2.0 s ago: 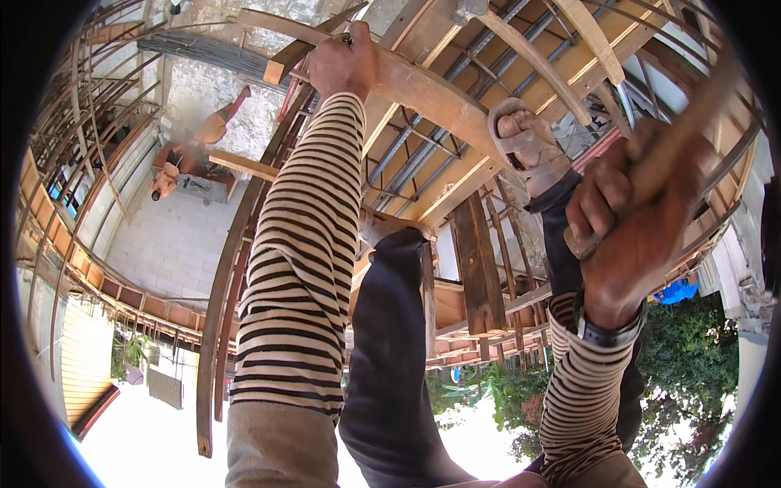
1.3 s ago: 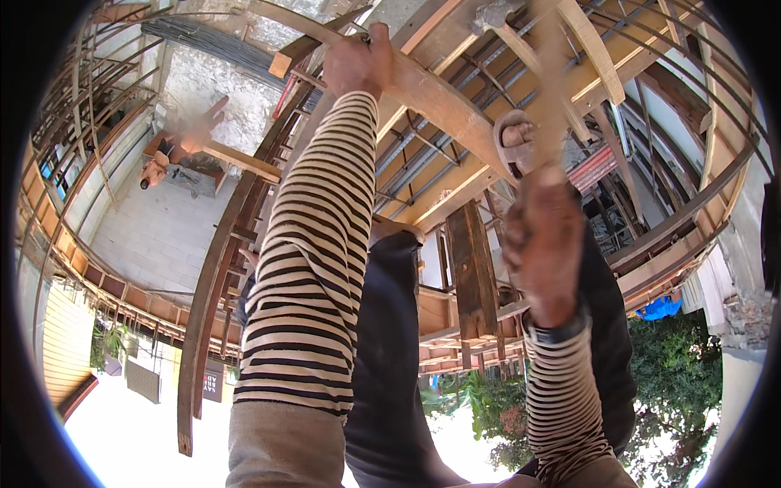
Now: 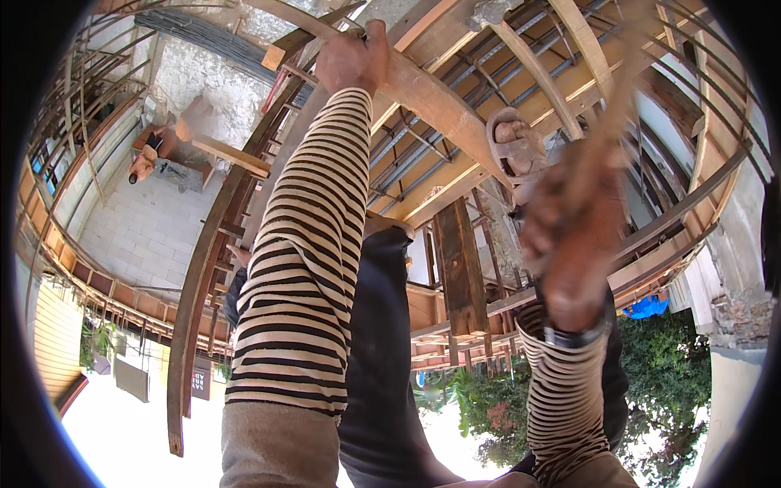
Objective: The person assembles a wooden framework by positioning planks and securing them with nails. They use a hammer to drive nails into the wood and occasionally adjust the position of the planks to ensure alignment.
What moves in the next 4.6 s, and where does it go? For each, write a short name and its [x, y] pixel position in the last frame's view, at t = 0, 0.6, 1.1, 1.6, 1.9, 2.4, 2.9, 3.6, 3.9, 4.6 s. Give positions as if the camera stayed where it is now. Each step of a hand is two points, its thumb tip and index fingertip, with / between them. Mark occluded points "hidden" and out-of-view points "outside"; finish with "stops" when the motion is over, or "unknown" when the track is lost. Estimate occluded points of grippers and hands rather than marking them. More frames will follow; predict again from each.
wooden-handled hammer: [620, 98] [664, 169] [526, 112] [497, 116] [650, 251] [560, 182] [489, 112] [651, 294] [534, 112] [537, 72]
right hand: [598, 155]/[558, 175] [613, 193]/[568, 185] [534, 194]/[497, 208] [476, 187]/[460, 203] [533, 230]/[494, 216] [530, 211]/[500, 209] [511, 186]/[483, 198] [545, 261]/[518, 222] [504, 181]/[491, 178] [548, 147]/[559, 148]

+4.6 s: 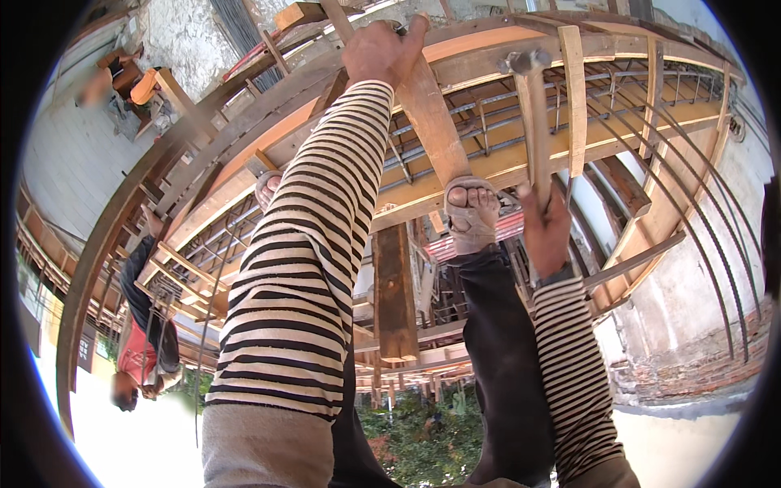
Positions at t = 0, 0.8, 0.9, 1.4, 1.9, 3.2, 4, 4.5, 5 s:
wooden-handled hammer: [536, 128] [410, 175] [430, 167] [310, 267] [216, 342] [406, 452] [420, 472] [465, 414] [425, 351]
bunch of steel nails: hidden hidden hidden [243, 357] [270, 465] outside outside [409, 484] hidden
left hand: [420, 19]/[389, 42] [225, 250]/[240, 252] [237, 263]/[242, 253] [201, 298]/[230, 346] [209, 428]/[309, 461] outside/[373, 475] outside/[400, 480] outside/[425, 472] [234, 437]/[256, 448]
right hand: [524, 192]/[530, 196] [454, 228]/[478, 213] [469, 221]/[494, 206] [344, 401]/[360, 382] [335, 466]/[331, 427] outside outside [444, 478]/[463, 470] [454, 435]/[479, 402]

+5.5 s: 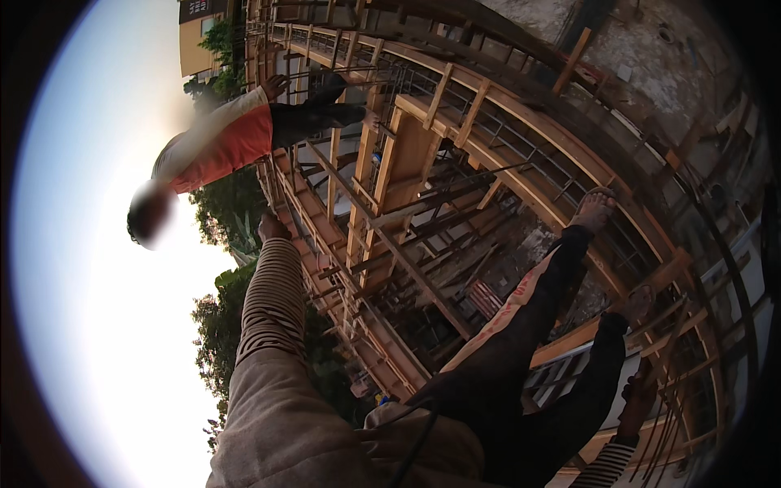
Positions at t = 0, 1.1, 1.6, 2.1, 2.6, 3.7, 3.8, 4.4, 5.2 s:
wooden-handled hammer: [669, 342] [655, 340] [695, 373] [651, 367] [644, 377] [639, 319] [643, 321] [660, 322] [664, 301]
bunch of steel nails: hidden [541, 324] [596, 359] [587, 372] [583, 380] hidden hidden hidden hidden
single steel nail: hidden hidden [590, 385] [586, 383] hidden hidden hidden [608, 239] [651, 251]
left hand: [274, 209]/[279, 218] [541, 266]/[541, 304] [591, 289]/[599, 337] [584, 322]/[579, 363] [592, 339]/[578, 370] [585, 317]/[584, 315] [587, 309]/[585, 309] [614, 235]/[607, 231] [665, 241]/[660, 234]
right hand: [640, 373]/[652, 365] [589, 390]/[603, 391] [581, 396]/[609, 403] [570, 391]/[588, 397] [573, 395]/[586, 401] [598, 358]/[601, 361] [602, 360]/[604, 362] [639, 344]/[633, 347] [650, 317]/[645, 318]

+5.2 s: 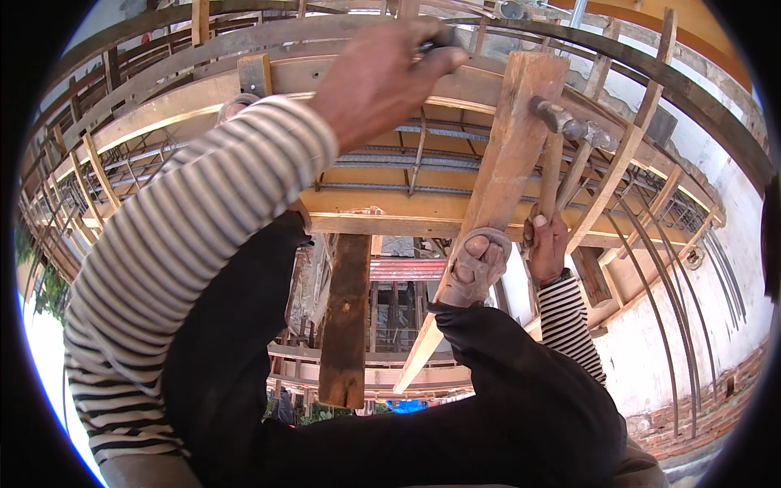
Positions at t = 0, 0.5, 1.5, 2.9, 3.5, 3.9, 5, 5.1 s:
wooden-handled hammer: [550, 168] [584, 157] [618, 172] [658, 289] [647, 251] [649, 261] [658, 305] [594, 184]
single steel nail: [439, 119] [512, 93] [532, 92] [547, 110] [550, 112] [549, 106] [558, 111] [552, 111]
left hand: [464, 63]/[442, 60] [510, 85]/[501, 81] [533, 103]/[526, 88] [515, 112]/[536, 94] [523, 114]/[540, 95] [516, 113]/[537, 94] [522, 117]/[540, 98] [522, 117]/[539, 99]
right hand: [544, 218]/[534, 219] [565, 203]/[549, 202] [586, 230]/[570, 223] [585, 266]/[575, 243] [585, 273]/[574, 248] [583, 266]/[578, 246] [592, 268]/[583, 261] [584, 248]/[574, 251]

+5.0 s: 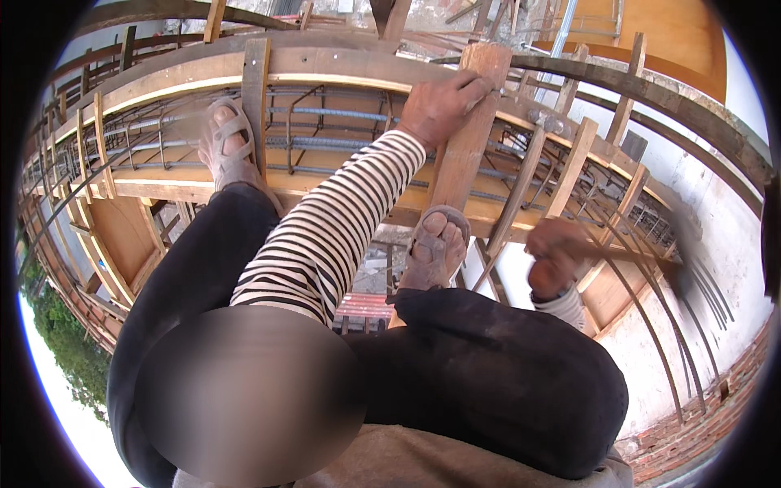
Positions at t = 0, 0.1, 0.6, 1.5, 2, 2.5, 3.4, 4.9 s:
wooden-handled hammer: [628, 257] [541, 154] [711, 288] [574, 164] [679, 346] [694, 226] [591, 211] [588, 250]
left hand: [471, 103]/[485, 85] [471, 103]/[484, 86] [446, 35]/[434, 27] [497, 53]/[454, 35] [498, 54]/[462, 35] [499, 57]/[460, 35] [501, 54]/[462, 36] [492, 45]/[472, 39]
right hand: [549, 228]/[540, 228] [539, 213]/[531, 225] [606, 260]/[589, 238] [549, 221]/[537, 223] [592, 269]/[584, 244] [615, 255]/[597, 232] [542, 223]/[538, 214] [545, 214]/[544, 204]

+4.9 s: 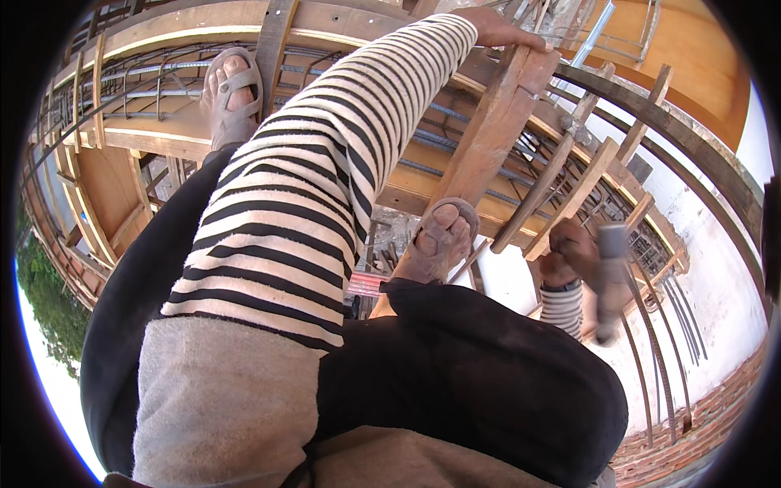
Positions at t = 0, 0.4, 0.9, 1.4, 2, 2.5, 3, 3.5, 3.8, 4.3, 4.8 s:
wooden-handled hammer: [592, 268] [592, 230] [558, 176] [599, 166] [623, 150] [589, 39] [531, 9] [530, 13] [580, 26] [564, 179] [551, 164]
left hand: [536, 46]/[512, 35] [537, 45]/[505, 34] [538, 52]/[508, 33] [538, 56]/[502, 27] [536, 49]/[501, 33] [450, 37]/[415, 30] [449, 35]/[418, 36] [443, 36]/[413, 44] [445, 35]/[417, 44] [450, 26]/[410, 31] [454, 27]/[418, 23]
right hand: [557, 225]/[556, 214] [551, 232]/[546, 222] [554, 203]/[548, 201] [571, 203]/[561, 213] [594, 188]/[576, 191] [592, 70]/[594, 84] [506, 51]/[527, 42] [502, 53]/[520, 52] [559, 67]/[568, 70] [549, 206]/[541, 192] [550, 207]/[549, 205]

